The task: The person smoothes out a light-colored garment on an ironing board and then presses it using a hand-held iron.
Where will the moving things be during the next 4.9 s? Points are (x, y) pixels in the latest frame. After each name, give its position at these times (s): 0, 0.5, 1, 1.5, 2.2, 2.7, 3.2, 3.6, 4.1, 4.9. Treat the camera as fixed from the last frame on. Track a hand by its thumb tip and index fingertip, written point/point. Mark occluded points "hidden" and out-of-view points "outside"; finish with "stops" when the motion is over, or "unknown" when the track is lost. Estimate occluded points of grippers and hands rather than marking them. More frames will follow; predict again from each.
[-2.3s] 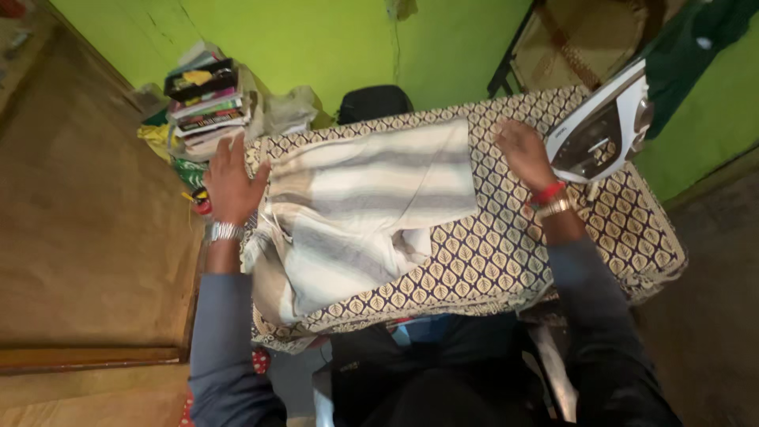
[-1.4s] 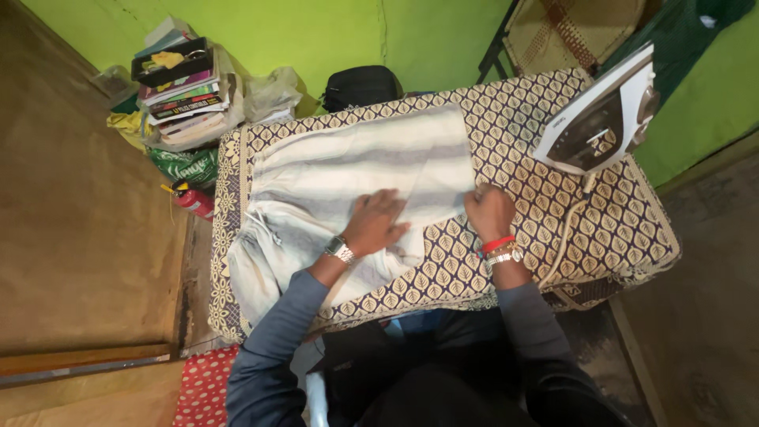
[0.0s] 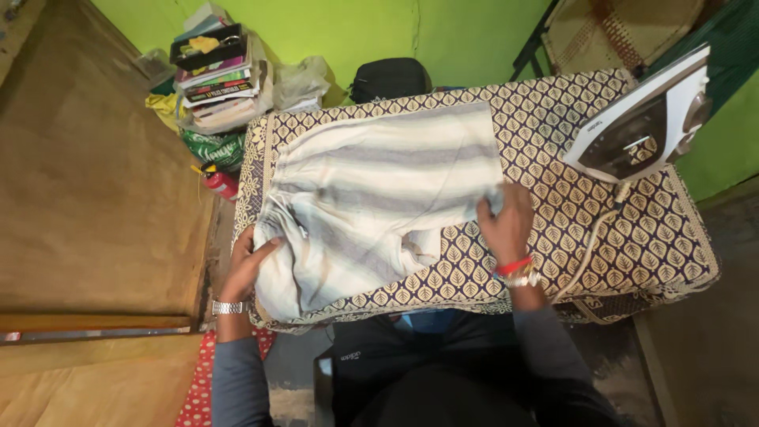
white and grey striped shorts: (368, 199) (374, 196) (352, 186) (343, 193) (346, 179) (376, 114) (312, 1) (394, 154) (397, 175) (400, 187)
left hand: (278, 241)/(277, 230) (293, 234)/(300, 213) (329, 155)/(292, 80) (235, 101)/(185, 68) (78, 127)/(25, 37) (143, 20)/outside (223, 76)/(215, 67) (322, 215)/(327, 206) (316, 255)/(319, 245) (343, 218)/(345, 199)
right hand: (482, 198)/(496, 191) (392, 326)/(396, 292) (407, 242)/(468, 185) (458, 277)/(463, 242) (672, 150)/(678, 133) outside (593, 21)/(592, 12) (513, 177)/(501, 159) (540, 219)/(529, 201) (494, 145)/(503, 143)

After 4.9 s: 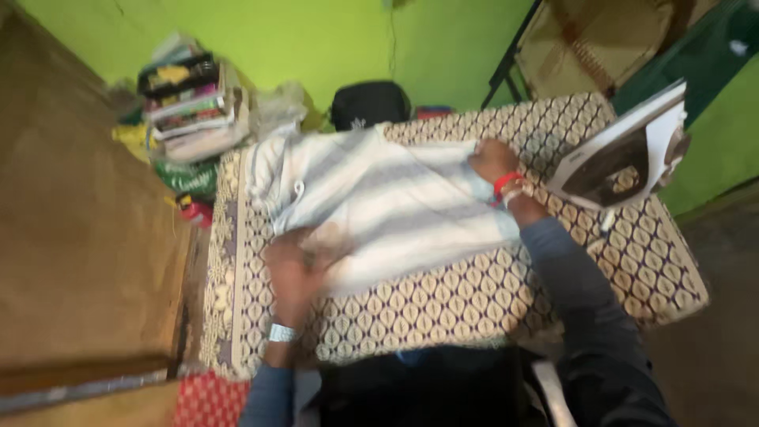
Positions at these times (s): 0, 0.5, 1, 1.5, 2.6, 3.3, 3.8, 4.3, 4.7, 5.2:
white and grey striped shorts: (379, 202) (375, 187) (372, 185) (370, 187) (368, 178) (366, 178) (369, 178) (377, 181) (379, 184) (389, 195)
left hand: (322, 245)/(322, 225) (510, 229)/(508, 228) (515, 233)/(510, 234) (506, 240)/(504, 237) (423, 124)/(418, 124) (426, 117)/(427, 118) (429, 122)/(428, 119) (448, 128)/(444, 113) (471, 158)/(469, 135) (612, 289)/(580, 290)
right hand: (471, 154)/(479, 152) (476, 134)/(485, 135) (474, 122)/(484, 121) (474, 108)/(485, 116) (480, 100)/(488, 113) (481, 100)/(488, 112) (468, 107)/(487, 116) (468, 106)/(483, 116) (471, 103)/(484, 112) (465, 110)/(482, 113)

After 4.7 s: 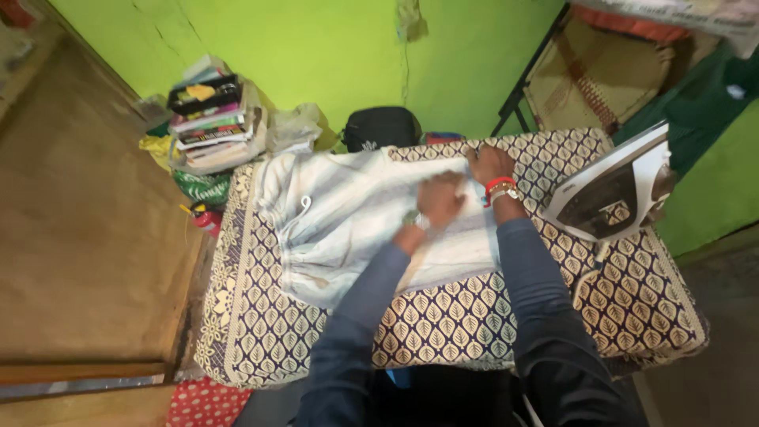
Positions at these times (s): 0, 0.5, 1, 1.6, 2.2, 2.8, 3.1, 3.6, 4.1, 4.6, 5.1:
left hand: (465, 198)/(464, 177) (593, 335)/(564, 335) (508, 416)/(505, 397) (362, 189)/(361, 183) (267, 170)/(270, 170) (264, 180)/(266, 178) (347, 183)/(353, 177) (390, 162)/(399, 158) (404, 198)/(414, 195) (412, 201)/(419, 200) (480, 238)/(478, 217)
right hand: (468, 147)/(480, 156) (461, 153)/(478, 157) (480, 149)/(476, 156) (389, 257)/(386, 251) outside outside outside outside (381, 285)/(379, 272) (390, 281)/(384, 277) (505, 253)/(517, 242)

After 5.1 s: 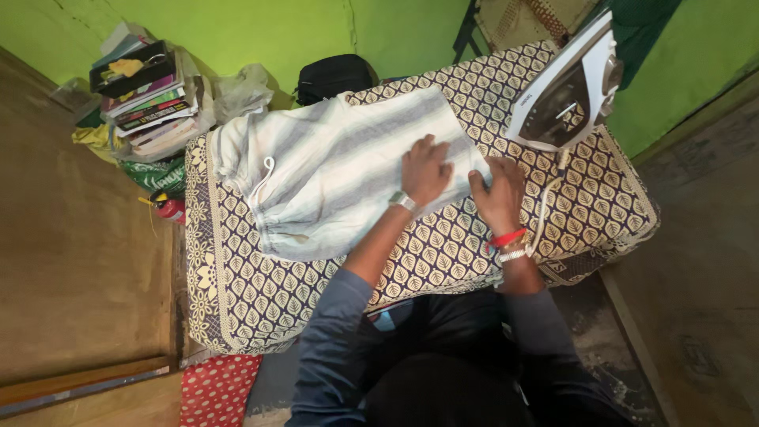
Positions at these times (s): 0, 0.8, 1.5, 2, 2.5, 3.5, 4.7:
left hand: (448, 166)/(444, 146) (443, 190)/(437, 170) (357, 193)/(340, 175) (284, 175)/(281, 167) (252, 169)/(212, 164) (273, 165)/(265, 162) (243, 178)/(206, 180)
right hand: (473, 175)/(483, 163) (425, 151)/(426, 133) (421, 163)/(426, 133) (360, 189)/(357, 160) (310, 186)/(306, 171) (313, 189)/(298, 177) (310, 197)/(294, 171)

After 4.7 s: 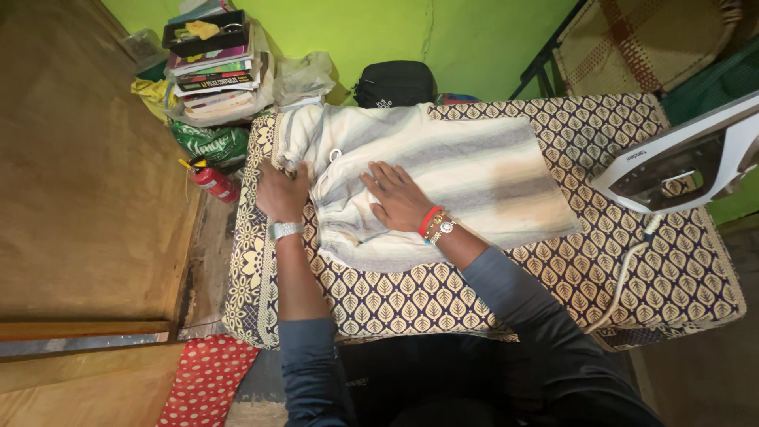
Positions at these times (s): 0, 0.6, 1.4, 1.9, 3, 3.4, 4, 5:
left hand: (305, 168)/(267, 162) (342, 184)/(284, 138) (321, 181)/(275, 146) (334, 233)/(308, 227) (317, 180)/(299, 175) (332, 232)/(300, 211) (330, 227)/(310, 213) (365, 217)/(365, 200)
right hand: (373, 205)/(364, 174) (364, 213)/(355, 191) (358, 222)/(358, 172) (352, 201)/(362, 165) (335, 221)/(329, 195) (331, 226)/(325, 189) (336, 226)/(327, 206) (373, 220)/(366, 188)

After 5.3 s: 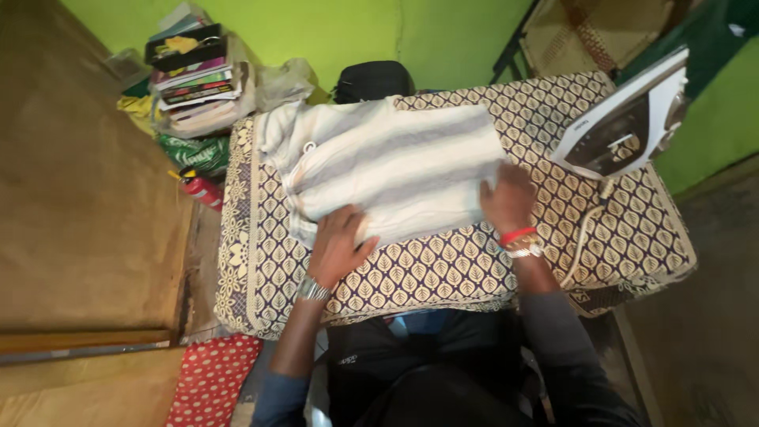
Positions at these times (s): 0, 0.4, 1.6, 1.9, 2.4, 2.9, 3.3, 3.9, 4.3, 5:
left hand: (374, 237)/(363, 211) (307, 240)/(311, 217) (315, 160)/(307, 166) (301, 165)/(298, 158) (335, 185)/(326, 167) (375, 162)/(366, 153) (454, 145)/(449, 127) (445, 161)/(440, 130) (392, 159)/(377, 133) (369, 190)/(345, 165)
right hand: (479, 181)/(494, 168) (515, 191)/(527, 205) (383, 173)/(389, 139) (385, 168)/(389, 138) (395, 162)/(405, 133) (443, 124)/(450, 109) (475, 118)/(486, 115) (438, 138)/(435, 123) (443, 143)/(467, 115) (465, 192)/(487, 158)

